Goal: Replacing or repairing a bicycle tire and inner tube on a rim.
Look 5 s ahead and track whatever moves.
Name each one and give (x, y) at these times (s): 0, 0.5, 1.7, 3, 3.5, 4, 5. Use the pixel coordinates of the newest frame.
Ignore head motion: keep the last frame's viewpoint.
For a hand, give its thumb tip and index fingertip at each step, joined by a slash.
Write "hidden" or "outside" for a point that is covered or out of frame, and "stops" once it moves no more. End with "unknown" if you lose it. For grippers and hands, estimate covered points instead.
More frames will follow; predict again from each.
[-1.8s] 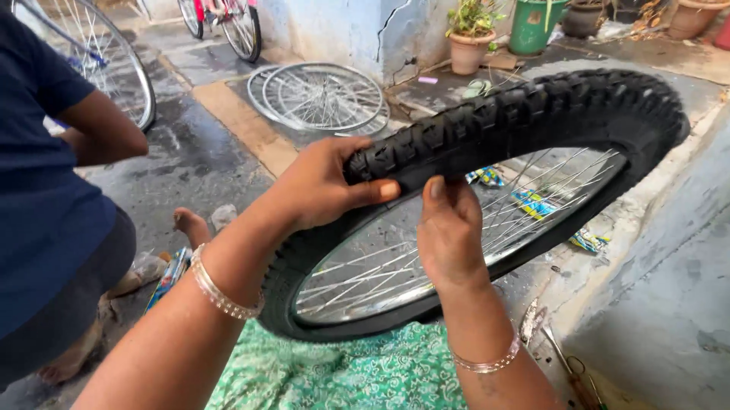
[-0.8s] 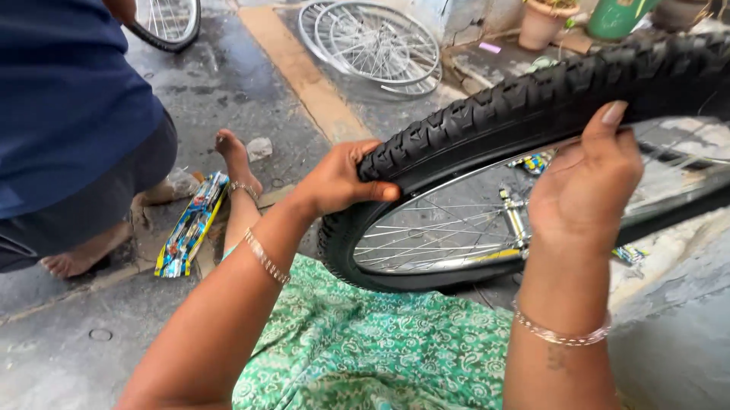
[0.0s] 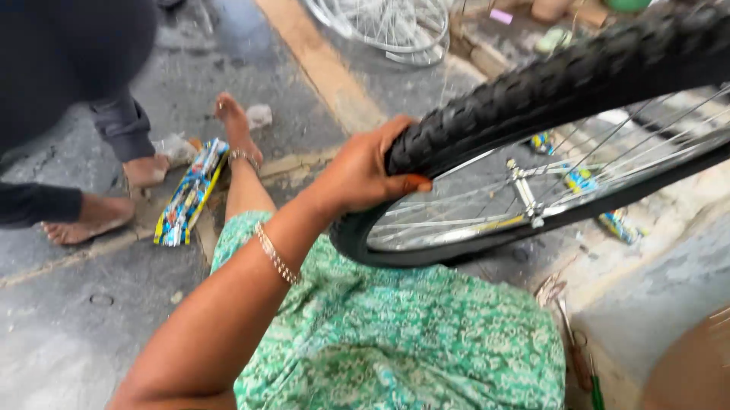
spoked bicycle wheel with knobby black tire and inner tube: (536, 159) (546, 177) (520, 194) (530, 195) (549, 200) (533, 209) (589, 215)
left hand: (427, 195)/(423, 137) (443, 205)/(436, 148) (437, 230)/(430, 162) (343, 252)/(352, 217) (524, 175)/outside (569, 138)/(612, 43) (614, 148)/(659, 74)
right hand: outside/(683, 114) (587, 89)/(555, 82) (364, 274)/(392, 259) (602, 101)/(575, 83) (548, 114)/(538, 101) (614, 172)/(595, 152) outside

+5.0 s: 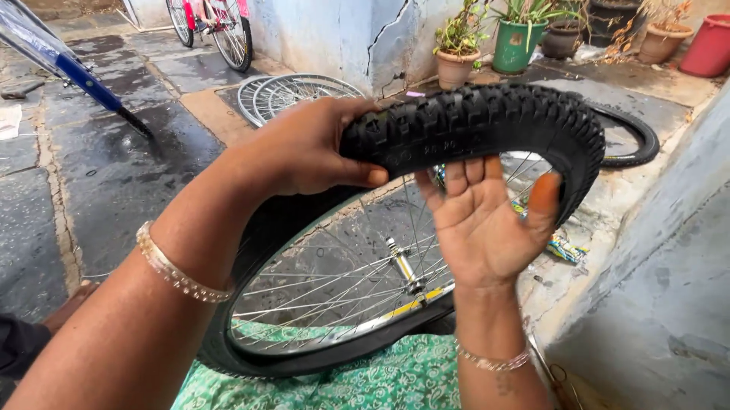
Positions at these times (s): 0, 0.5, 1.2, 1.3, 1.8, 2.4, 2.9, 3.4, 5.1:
spoked bicycle wheel with knobby black tire and inner tube: (394, 239) (399, 231) (393, 240) (393, 241) (397, 251) (386, 240) (391, 243) (359, 244) (380, 226)
left hand: (379, 186)/(393, 123) (376, 193)/(377, 141) (394, 200)/(376, 161) (383, 200)/(369, 167) (371, 214)/(377, 176) (393, 185)/(389, 140) (386, 197)/(381, 164) (344, 187)/(353, 155) (234, 300)/(252, 266)
right hand: (553, 177)/(483, 129) (444, 225)/(418, 188) (451, 225)/(435, 231) (487, 234)/(521, 212) (495, 190)/(501, 125) (494, 222)/(478, 185) (553, 216)/(525, 178) (509, 206)/(525, 185) (560, 272)/(540, 252)

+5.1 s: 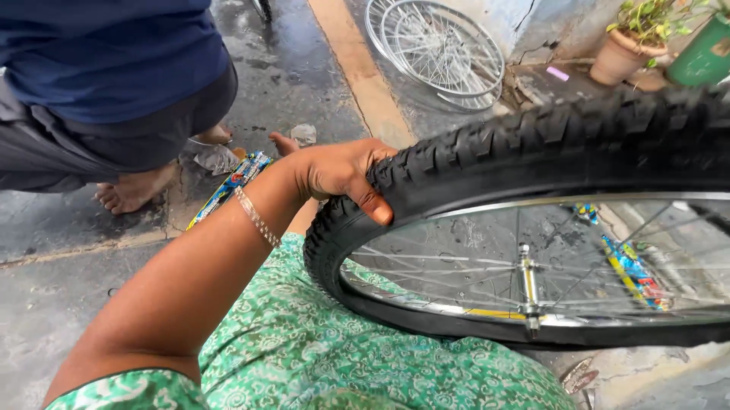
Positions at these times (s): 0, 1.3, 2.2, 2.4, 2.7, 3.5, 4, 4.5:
spoked bicycle wheel with knobby black tire and inner tube: (536, 233) (561, 233) (535, 218) (536, 227) (534, 233) (544, 228) (587, 262) (551, 258)
left hand: (384, 223)/(411, 199) (453, 229)/(473, 187) (378, 279)/(381, 256) (379, 280)/(382, 254) (376, 281)/(376, 261) (362, 288)/(361, 272) (372, 304)/(372, 281) (382, 299)/(383, 274)
right hand: (677, 396)/(665, 361) (381, 234)/(391, 229) (403, 284)/(437, 264) (367, 311)/(384, 283) (357, 306)/(364, 283) (386, 328)/(392, 302) (665, 228)/(670, 148) (707, 270)/(683, 185)

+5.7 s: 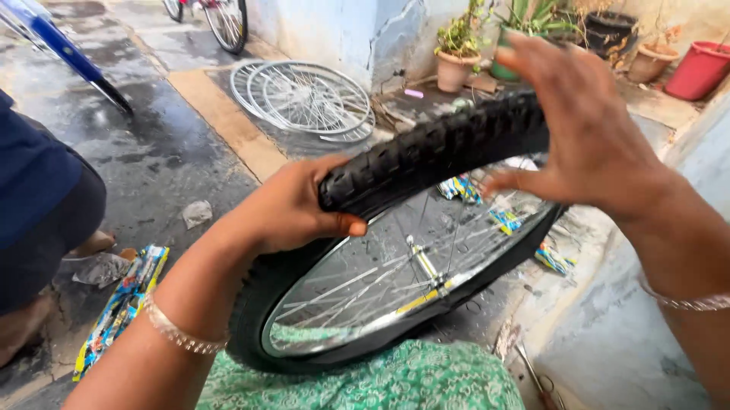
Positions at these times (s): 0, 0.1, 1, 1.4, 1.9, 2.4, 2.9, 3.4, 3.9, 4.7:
spoked bicycle wheel with knobby black tire and inner tube: (411, 239) (418, 247) (420, 204) (440, 253) (450, 255) (449, 268) (456, 263) (476, 270) (478, 263) (394, 237)
left hand: (363, 235)/(365, 189) (359, 244)/(365, 199) (441, 173)/(440, 92) (449, 186)/(448, 145) (430, 206)/(415, 166) (526, 200)/(523, 150) (499, 190)/(484, 140) (508, 210)/(490, 151) (520, 235)/(498, 160) (301, 192)/(298, 195)
right hand: (471, 189)/(487, 71) (510, 181)/(531, 67) unknown

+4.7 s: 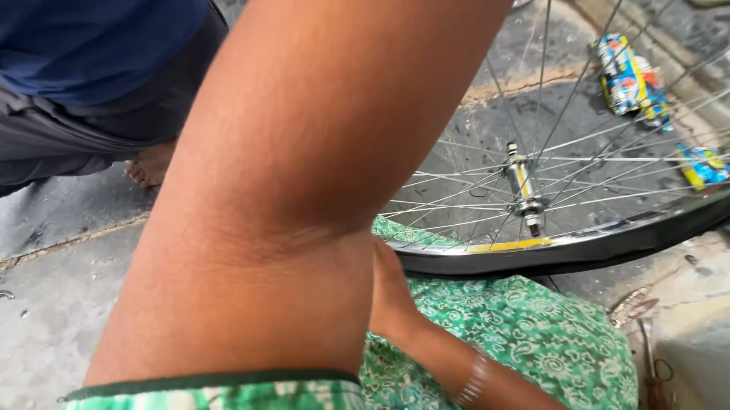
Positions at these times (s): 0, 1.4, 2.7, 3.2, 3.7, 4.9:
spoked bicycle wheel with knobby black tire and inner tube: (522, 171) (462, 161) (477, 175) (484, 173) (474, 173) (506, 173)
left hand: (417, 77)/(411, 81) (398, 71)/(342, 33) (372, 247)/(364, 231) (376, 249)/(366, 232) (353, 189)/(354, 183) (383, 228)/(378, 240)
right hand: (338, 267)/(342, 237) (378, 233)/(369, 240) (398, 279)/(400, 291) (397, 284)/(409, 287) (396, 286)/(411, 257) (414, 275)/(435, 245)

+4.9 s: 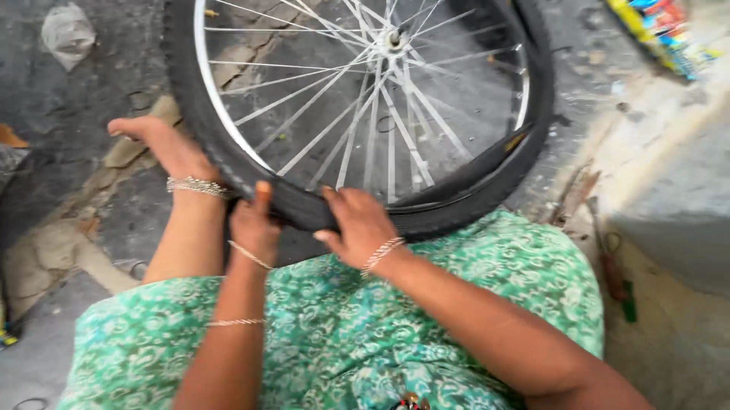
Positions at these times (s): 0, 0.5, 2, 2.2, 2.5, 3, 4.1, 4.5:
spoked bicycle wheel with knobby black tire and inner tube: (376, 57) (361, 64) (378, 62) (374, 60) (352, 64) (358, 49) (358, 60) (359, 63)
flat screwdriver with brown handle: (605, 253) (605, 253) hidden (587, 146) (286, 138) (287, 150) (285, 143) (280, 143)
left hand: (262, 186)/(265, 197) (344, 257)/(350, 217) (264, 176)/(250, 172) (270, 181)/(263, 175) (218, 182)/(242, 172) (263, 194)/(255, 193) (290, 212)/(274, 195) (291, 213)/(273, 195)
right hand: (324, 236)/(332, 190) (378, 236)/(372, 222) unknown

